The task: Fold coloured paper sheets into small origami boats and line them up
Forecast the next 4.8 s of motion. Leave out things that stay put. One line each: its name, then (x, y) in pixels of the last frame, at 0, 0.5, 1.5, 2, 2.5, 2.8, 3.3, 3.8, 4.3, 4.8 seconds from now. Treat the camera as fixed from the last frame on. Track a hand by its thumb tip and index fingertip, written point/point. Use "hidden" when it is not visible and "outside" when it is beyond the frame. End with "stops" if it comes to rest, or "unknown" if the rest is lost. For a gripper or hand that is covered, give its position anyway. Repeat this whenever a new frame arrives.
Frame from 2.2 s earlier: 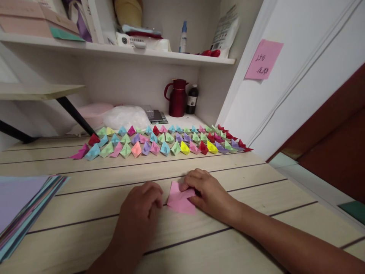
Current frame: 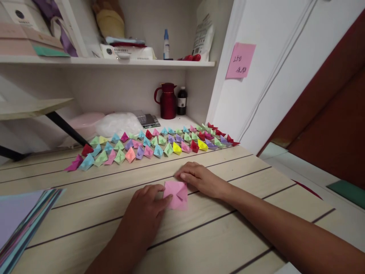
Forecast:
pink origami paper: (176, 195) (176, 195) (170, 219) (159, 193) (165, 196) (168, 196) (171, 194) (164, 201) (166, 193) (168, 195)
left hand: (161, 206)/(175, 201) (162, 204)/(175, 200) (166, 206)/(161, 208) (159, 185)/(147, 192) (163, 190)/(158, 178) (165, 194)/(163, 197) (162, 198)/(165, 199) (139, 197)/(153, 185) (166, 202)/(166, 204) (161, 197)/(163, 199)
right hand: (183, 177)/(179, 180) (177, 188)/(176, 179) (170, 205)/(173, 202) (162, 204)/(166, 180) (173, 190)/(170, 193) (171, 194)/(168, 173) (175, 189)/(175, 192) (175, 200)/(171, 202) (171, 198)/(173, 198) (173, 192)/(177, 194)

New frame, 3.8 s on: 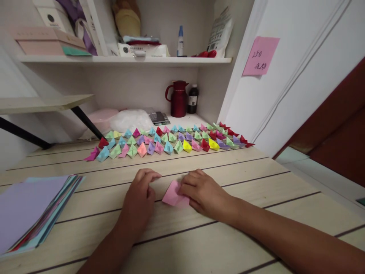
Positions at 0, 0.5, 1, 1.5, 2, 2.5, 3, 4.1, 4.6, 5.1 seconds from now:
pink origami paper: (175, 195) (177, 187) (178, 189) (176, 188) (177, 189) (177, 189) (178, 190) (175, 191) (177, 193) (179, 194)
left hand: (151, 189)/(164, 179) (177, 195)/(176, 198) (171, 191)/(173, 193) (170, 193)/(177, 178) (170, 195)/(178, 187) (171, 196)/(178, 187) (171, 199)/(179, 189) (164, 199)/(171, 190) (174, 204)/(182, 203) (172, 196)/(176, 194)
right hand: (185, 195)/(181, 196) (182, 193)/(183, 193) (184, 187)/(187, 190) (182, 187)/(185, 186) (182, 188)/(180, 189) (184, 190)/(179, 188) (187, 192)/(181, 191) (186, 195)/(179, 191) (188, 196)/(181, 195) (185, 203)/(175, 193)

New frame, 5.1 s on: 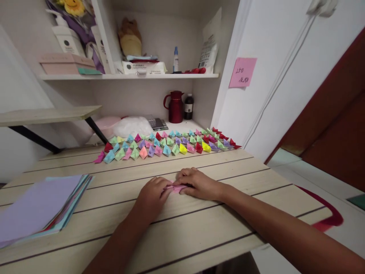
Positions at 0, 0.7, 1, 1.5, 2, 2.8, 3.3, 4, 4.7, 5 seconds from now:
pink origami paper: (176, 188) (168, 190) (166, 185) (178, 162) (175, 169) (177, 173) (173, 180) (175, 181) (174, 182) (177, 174)
left hand: (170, 189)/(174, 188) (167, 186)/(172, 189) (161, 179)/(165, 183) (154, 164)/(164, 162) (171, 168)/(174, 165) (175, 170)/(175, 173) (175, 170)/(178, 171) (169, 167)/(180, 165) (162, 167)/(174, 169) (167, 166)/(175, 168)
right hand: (181, 194)/(173, 187) (170, 187)/(172, 184) (168, 181)/(171, 183) (179, 161)/(181, 164) (176, 168)/(179, 171) (176, 172)/(175, 160) (173, 175)/(171, 173) (175, 171)/(162, 171) (177, 174)/(175, 179) (181, 168)/(182, 169)

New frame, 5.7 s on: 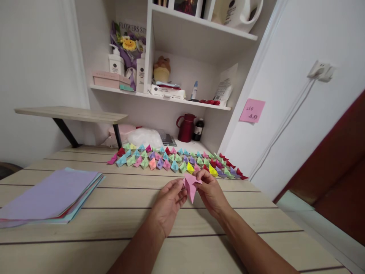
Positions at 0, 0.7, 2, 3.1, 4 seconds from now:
pink origami paper: (191, 186) (186, 189) (190, 184) (178, 178) (188, 183)
left hand: (184, 182)/(185, 182) (182, 182)/(185, 183) (188, 190)/(191, 184) (173, 182)/(172, 184) (183, 185)/(182, 188)
right hand: (193, 183)/(200, 182) (190, 187)/(197, 186) (191, 186)/(189, 175) (181, 188)/(183, 184) (186, 184)/(186, 184)

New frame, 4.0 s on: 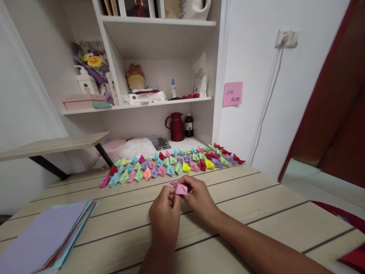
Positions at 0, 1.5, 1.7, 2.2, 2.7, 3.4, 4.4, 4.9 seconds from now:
pink origami paper: (180, 189) (179, 188) (178, 189) (180, 209) (183, 209) (187, 209) stops
left hand: (175, 193)/(175, 196) (173, 193)/(176, 189) (169, 195)/(172, 194) (172, 209)/(178, 207) (171, 215)/(180, 209) (181, 208)/(184, 210) (177, 210)/(180, 203) (177, 215)/(184, 209)
right hand: (179, 190)/(178, 191) (183, 194)/(182, 192) (184, 192)/(179, 186) (186, 206)/(183, 205) (193, 213)/(187, 211) (192, 208)/(189, 207) (184, 205)/(189, 202) (186, 204)/(189, 198)

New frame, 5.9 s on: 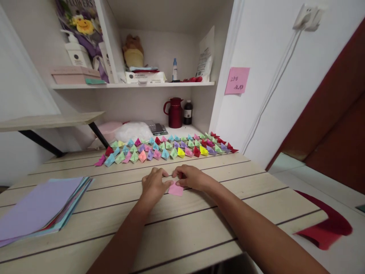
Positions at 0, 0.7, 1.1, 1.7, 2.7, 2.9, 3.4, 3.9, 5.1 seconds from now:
pink origami paper: (176, 189) (177, 188) (174, 166) (168, 161) (173, 164) (169, 166) (168, 167) (168, 179) (166, 181)
left hand: (172, 182)/(168, 179) (174, 184)/(172, 184) (172, 169)/(168, 167) (166, 164)/(164, 163) (173, 167)/(170, 163) (176, 168)/(166, 159) (164, 169)/(169, 169) (162, 181)/(166, 182) (163, 181)/(160, 183)
right hand: (178, 185)/(174, 178) (178, 185)/(175, 180) (177, 163)/(177, 152) (169, 170)/(174, 166) (174, 165)/(170, 165) (176, 165)/(170, 166) (173, 167)/(171, 169) (175, 181)/(171, 181) (170, 178)/(174, 177)

